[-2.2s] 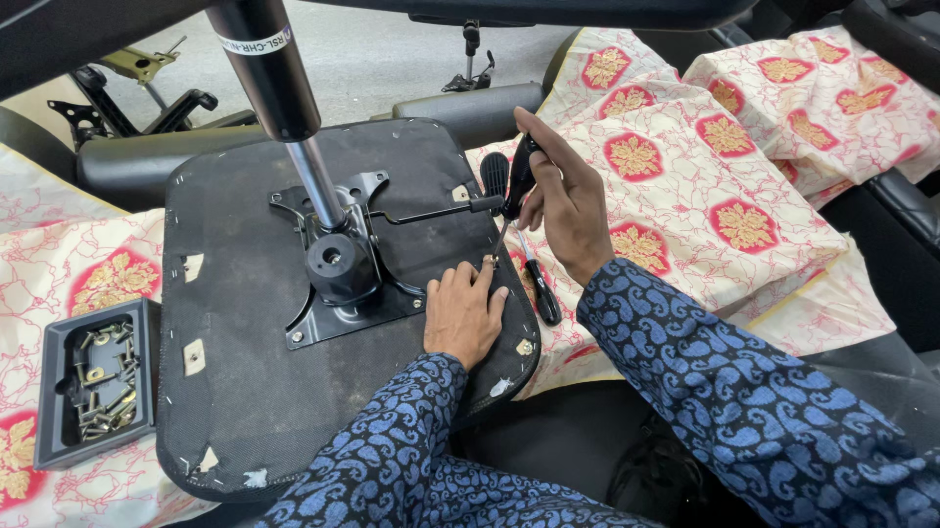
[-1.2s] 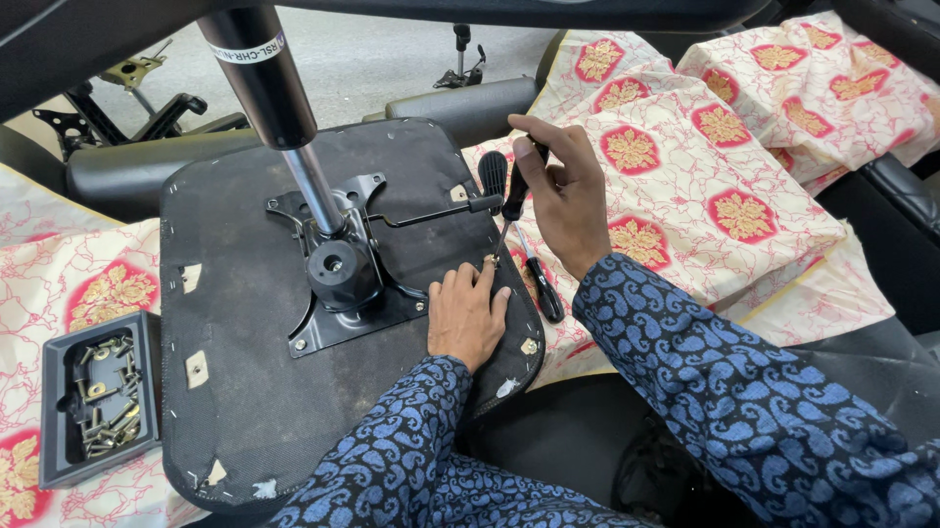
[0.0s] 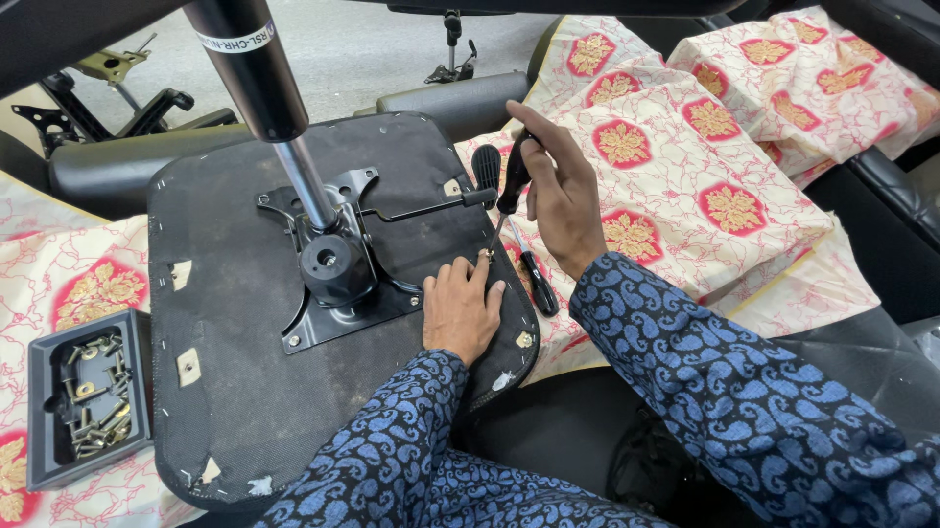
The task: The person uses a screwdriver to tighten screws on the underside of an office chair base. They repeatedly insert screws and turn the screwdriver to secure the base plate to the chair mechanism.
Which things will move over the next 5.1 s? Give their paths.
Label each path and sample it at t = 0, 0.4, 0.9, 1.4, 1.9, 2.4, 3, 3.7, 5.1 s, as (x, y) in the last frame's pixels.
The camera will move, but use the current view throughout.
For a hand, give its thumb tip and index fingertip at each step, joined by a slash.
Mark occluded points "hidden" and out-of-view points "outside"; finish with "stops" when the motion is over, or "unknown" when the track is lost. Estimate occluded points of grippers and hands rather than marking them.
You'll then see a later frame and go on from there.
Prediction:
right hand: (524, 147)/(513, 111) (507, 143)/(508, 112) (494, 149)/(492, 118) (506, 145)/(505, 111) (530, 154)/(516, 115) (519, 158)/(508, 122) (526, 160)/(519, 117) (532, 161)/(527, 117) (518, 140)/(509, 111)

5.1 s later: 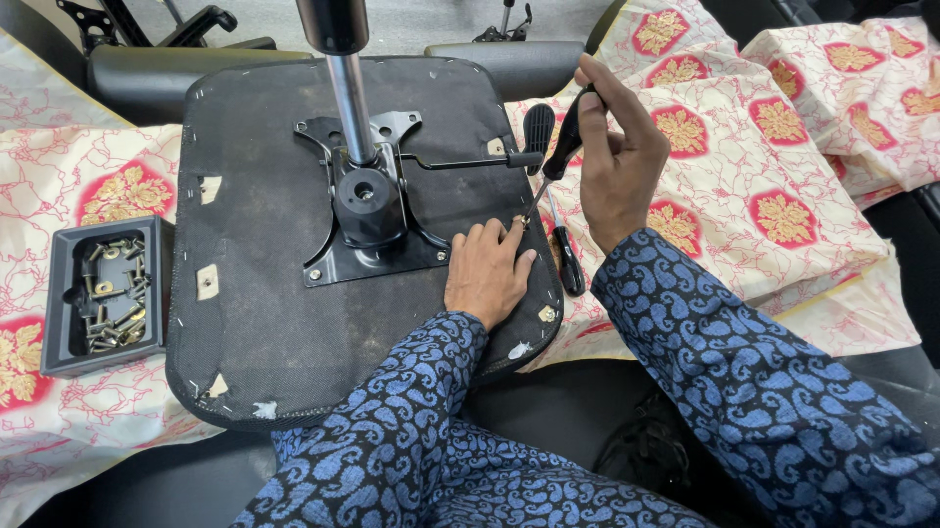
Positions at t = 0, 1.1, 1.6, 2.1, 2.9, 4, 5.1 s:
right hand: (589, 98)/(585, 63) (573, 105)/(580, 61) (585, 108)/(589, 65) (577, 108)/(579, 64) (558, 107)/(570, 75) (574, 97)/(577, 63) (592, 96)/(588, 53)

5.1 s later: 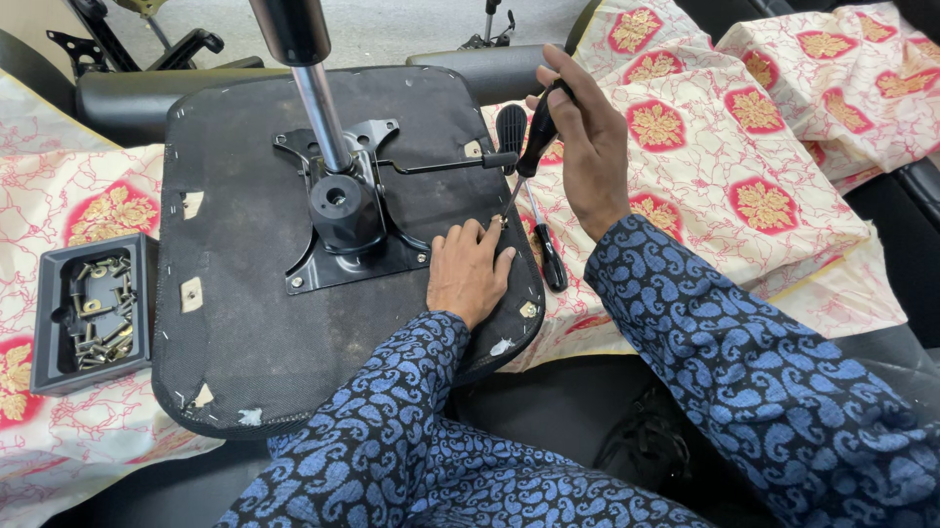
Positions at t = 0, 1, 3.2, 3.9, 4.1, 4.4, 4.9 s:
right hand: (558, 98)/(552, 56) (522, 97)/(522, 70) (545, 100)/(549, 61) (525, 106)/(533, 76) (524, 105)/(529, 77) (534, 98)/(538, 53) (548, 97)/(537, 63)

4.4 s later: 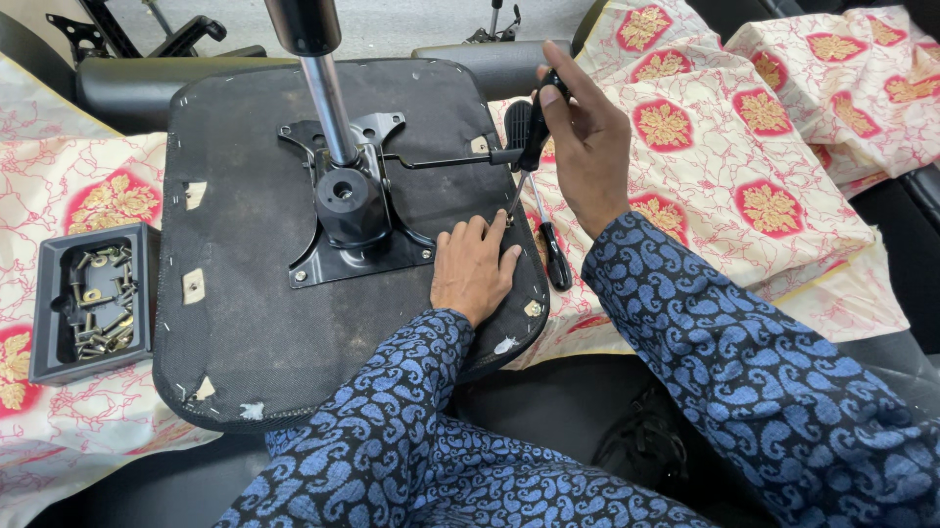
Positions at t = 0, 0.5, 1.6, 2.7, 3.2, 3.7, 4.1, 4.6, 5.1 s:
right hand: (543, 93)/(549, 47) (558, 92)/(548, 57) (554, 90)/(544, 72) (541, 99)/(542, 71) (538, 99)/(543, 77) (538, 103)/(550, 78) (558, 95)/(554, 61) (557, 94)/(555, 51) (549, 93)/(545, 58)

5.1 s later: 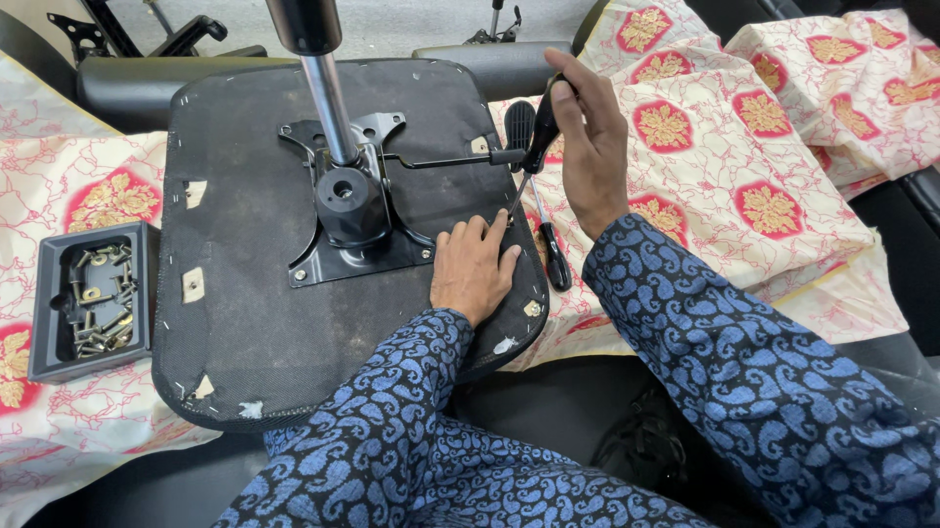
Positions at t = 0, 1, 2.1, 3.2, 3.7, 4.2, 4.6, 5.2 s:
right hand: (554, 93)/(551, 58) (541, 103)/(546, 82) (543, 98)/(547, 71) (538, 102)/(544, 68) (568, 96)/(578, 55) (567, 102)/(571, 58) (561, 96)/(563, 59) (579, 99)/(572, 60)

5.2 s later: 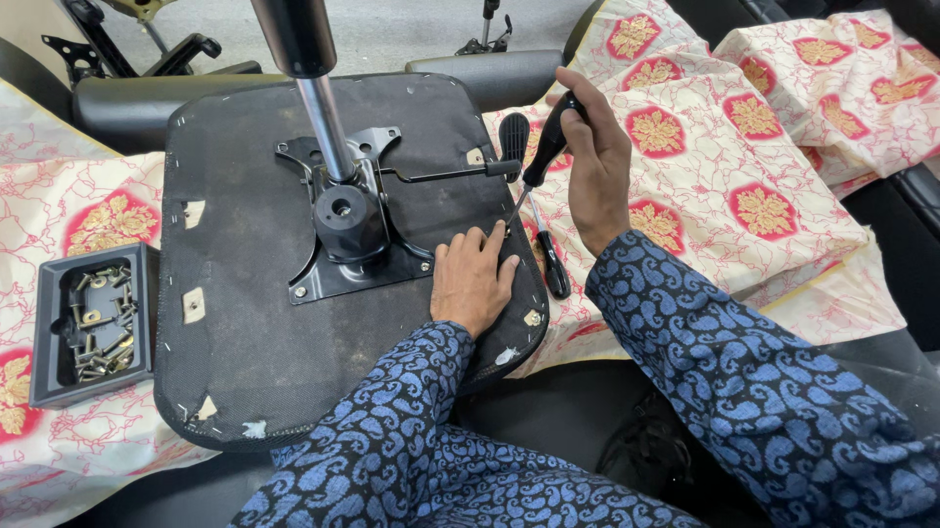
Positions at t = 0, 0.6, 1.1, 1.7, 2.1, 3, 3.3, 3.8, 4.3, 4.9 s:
right hand: (571, 113)/(562, 76) (566, 118)/(564, 74) (556, 109)/(558, 76) (557, 118)/(561, 73) (552, 118)/(561, 86) (543, 120)/(553, 89) (569, 112)/(558, 78) (564, 105)/(560, 83) (541, 121)/(553, 95) (555, 119)/(562, 107)

